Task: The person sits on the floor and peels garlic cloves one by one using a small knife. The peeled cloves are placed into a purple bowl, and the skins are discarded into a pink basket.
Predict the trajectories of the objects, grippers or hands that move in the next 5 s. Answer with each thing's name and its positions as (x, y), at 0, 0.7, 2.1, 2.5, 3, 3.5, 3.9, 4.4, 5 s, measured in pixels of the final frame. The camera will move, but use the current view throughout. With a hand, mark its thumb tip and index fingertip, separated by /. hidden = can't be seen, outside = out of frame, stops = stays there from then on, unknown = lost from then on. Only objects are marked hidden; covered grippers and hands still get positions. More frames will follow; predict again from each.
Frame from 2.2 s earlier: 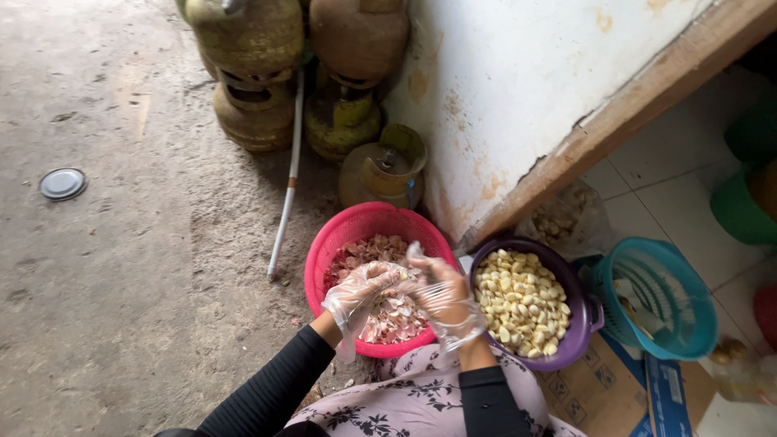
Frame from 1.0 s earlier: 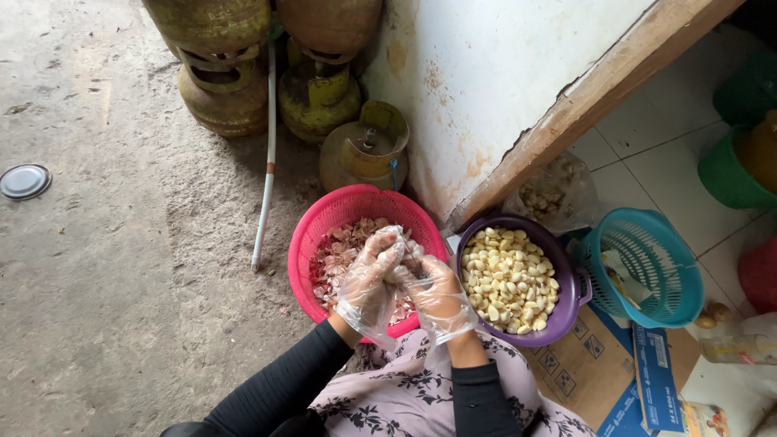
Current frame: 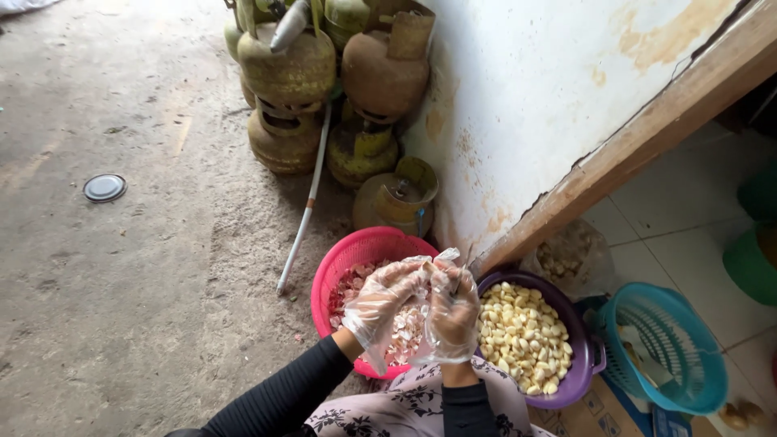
small knife: (437, 262) hidden (415, 285) (417, 282) (428, 293) (438, 280) (429, 291) (448, 287) (429, 288)
partial garlic bulb: (412, 295) (407, 298) hidden hidden hidden (401, 311) (405, 314) (402, 315) (388, 294)
garlic clove: (427, 269) (416, 268) (410, 288) (410, 282) (420, 288) (428, 284) (420, 290) (431, 293) (415, 285)
left hand: (416, 279)/(423, 265) (404, 271)/(417, 266) (408, 284)/(410, 290) (413, 286)/(415, 290) (422, 292)/(432, 289) (415, 284)/(430, 283) (418, 282)/(424, 285) (419, 298)/(428, 294) (406, 295)/(413, 278)
right hand: (438, 278)/(436, 267) (468, 307)/(453, 285) (423, 306)/(422, 288) (427, 302)/(422, 294) (428, 300)/(427, 303) (446, 299)/(441, 302) (435, 317)/(433, 302) (452, 296)/(444, 297) (432, 301)/(437, 295)

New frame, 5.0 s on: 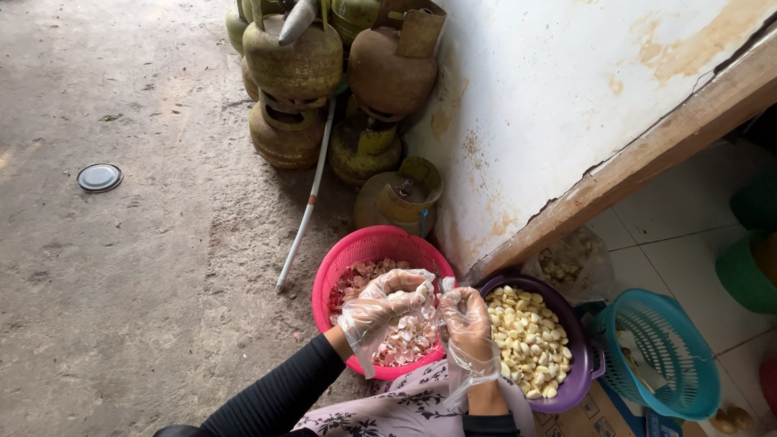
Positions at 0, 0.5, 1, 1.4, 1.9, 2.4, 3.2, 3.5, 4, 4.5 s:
right hand: (442, 302)/(447, 297) (442, 304)/(441, 287) (429, 312)/(427, 285) (433, 312)/(431, 294) (440, 309)/(433, 289) (430, 309)/(431, 283) (433, 309)/(431, 285) (438, 309)/(435, 285) stops

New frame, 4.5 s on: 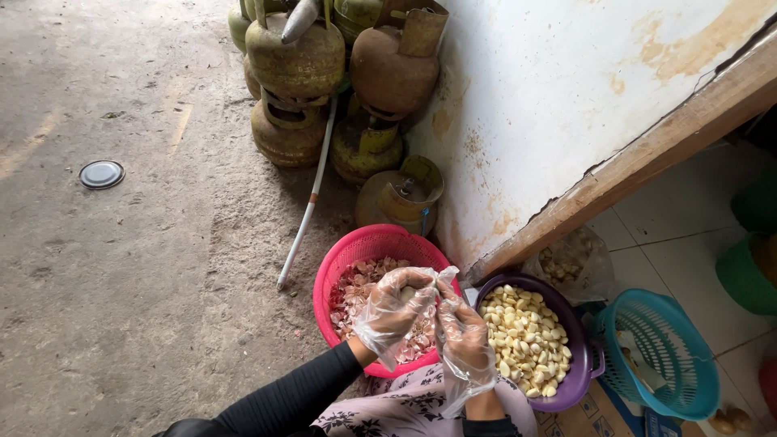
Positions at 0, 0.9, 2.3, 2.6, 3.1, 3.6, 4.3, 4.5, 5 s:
partial garlic bulb: (407, 294) (403, 288) (409, 312) (403, 287) (399, 302) (396, 316) (405, 320) (402, 317) hidden
garlic clove: (432, 283) (432, 283) (433, 285) (432, 285) (423, 285) (412, 285) (423, 290) (424, 294) (419, 289)
left hand: (433, 292)/(432, 284) (427, 289)/(429, 280) (421, 284)/(437, 277) (429, 293)/(428, 274) (420, 291)/(432, 280) (409, 286)/(421, 279) (418, 291)/(427, 291) (421, 294)/(431, 288) (418, 294)/(416, 288)

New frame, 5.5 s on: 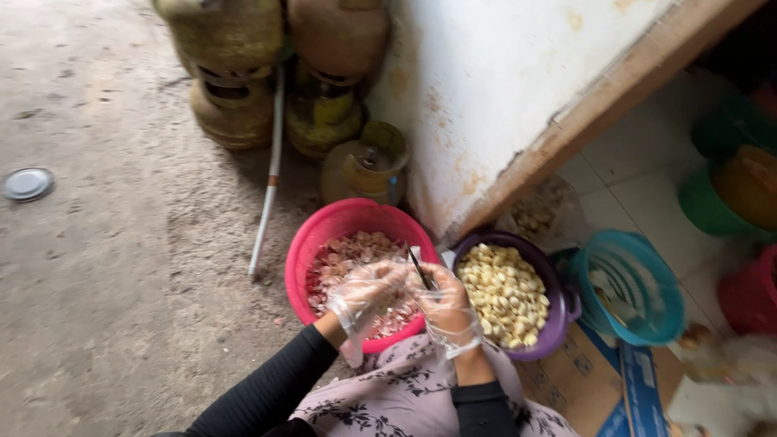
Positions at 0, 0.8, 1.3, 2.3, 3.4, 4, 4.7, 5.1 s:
small knife: (419, 269) (511, 248) (423, 266) (424, 267) (419, 276) (459, 259) (415, 285) (419, 280)
partial garlic bulb: hidden (405, 288) (404, 277) (399, 273) (402, 272) (380, 278) (383, 295) (384, 301)
garlic clove: hidden hidden hidden hidden hidden (428, 269) (401, 277) (402, 280)
left hand: (402, 274)/(410, 275) (394, 250)/(419, 259) (398, 258)/(414, 243) (396, 265)/(395, 241) (393, 256)/(406, 257) (385, 252)/(395, 264) (398, 279)/(405, 274) (404, 282)/(410, 278)
right hand: (410, 284)/(410, 268) (495, 270)/(490, 265) (407, 282)/(410, 273) (404, 278)/(411, 262) (393, 287)/(403, 277) (426, 285)/(442, 256) (409, 289)/(411, 270) (404, 290)/(407, 270)

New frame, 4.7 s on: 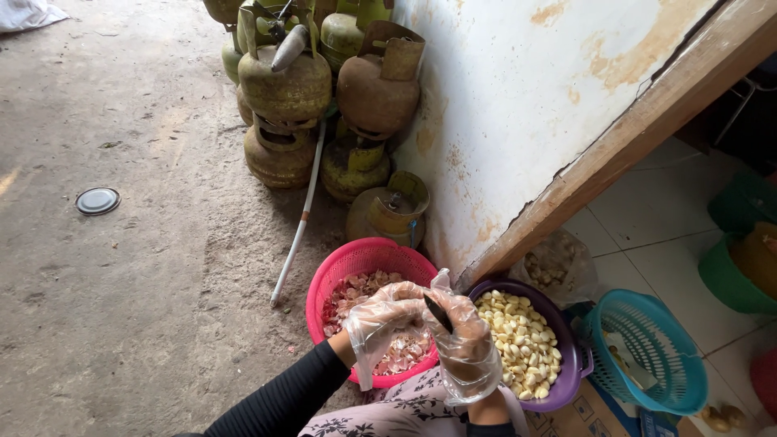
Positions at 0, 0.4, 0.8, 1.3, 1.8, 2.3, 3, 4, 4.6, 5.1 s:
small knife: (437, 312) (441, 306) (441, 320) (489, 311) (512, 299) (549, 296) (519, 297) (455, 294) (465, 287) (459, 299)
partial garlic bulb: (407, 318) (407, 323) (406, 331) (454, 332) (483, 325) (479, 328) (491, 322) (434, 310) (392, 318) (390, 307)
garlic clove: (425, 303) (426, 305) (428, 313) (476, 314) (502, 310) (534, 313) hidden hidden hidden hidden
garlic clove: hidden hidden hidden hidden hidden hidden hidden hidden (438, 297) (420, 300)
left hand: (422, 304)/(428, 302) (427, 306)/(433, 305) (416, 313)/(420, 318) (472, 309)/(474, 317) (498, 311)/(497, 316) (491, 301)/(496, 323) (494, 301)/(499, 304) (443, 298)/(445, 312) (400, 302)/(409, 308) (416, 312)/(416, 307)
right hand: (431, 315)/(434, 298) (426, 314)/(431, 296) (434, 326)/(435, 308) (479, 313)/(478, 305) (507, 311)/(506, 307) (540, 308)/(534, 313) (505, 301)/(499, 303) (449, 320)/(441, 294) (445, 297)/(437, 295) (458, 308)/(444, 303)

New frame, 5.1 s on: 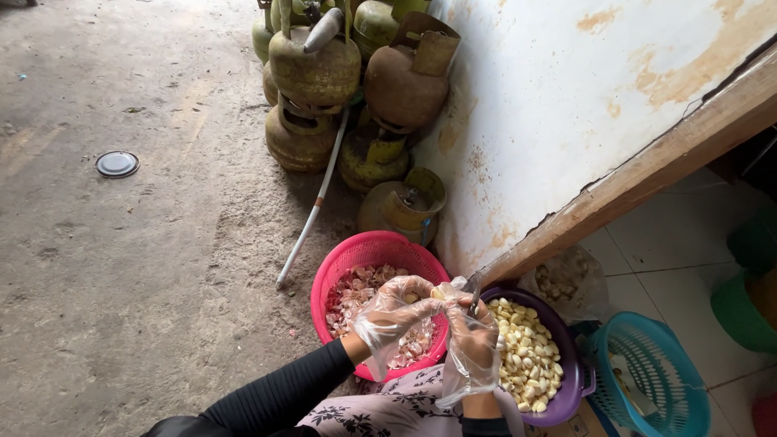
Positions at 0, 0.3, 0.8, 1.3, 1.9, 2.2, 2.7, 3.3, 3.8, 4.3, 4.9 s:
small knife: (475, 297) (483, 301) (473, 302) (486, 298) (471, 299) (451, 292) (409, 294) (414, 296) (428, 297) (427, 297) (424, 311)
garlic clove: (438, 294) (441, 300) (433, 300) (421, 304) (395, 287) (401, 291) (404, 296) (408, 295) (417, 296) (419, 295) (413, 304)
left hand: (438, 305)/(437, 299) (438, 313)/(440, 302) (435, 310)/(433, 296) (420, 313)/(428, 297) (391, 293)/(397, 280) (398, 298)/(403, 287) (408, 307)/(404, 296) (411, 305)/(414, 293) (420, 301)/(423, 292) (420, 296)/(423, 290) (412, 309)/(416, 300)
right hand: (473, 306)/(459, 300) (458, 313)/(449, 315) (448, 315)/(446, 310) (460, 305)/(458, 307) (444, 319)/(448, 305) (460, 306)/(439, 309) (419, 315)/(419, 300) (422, 317)/(418, 289) (433, 316)/(426, 293) (431, 318)/(427, 294) (432, 325)/(421, 301)

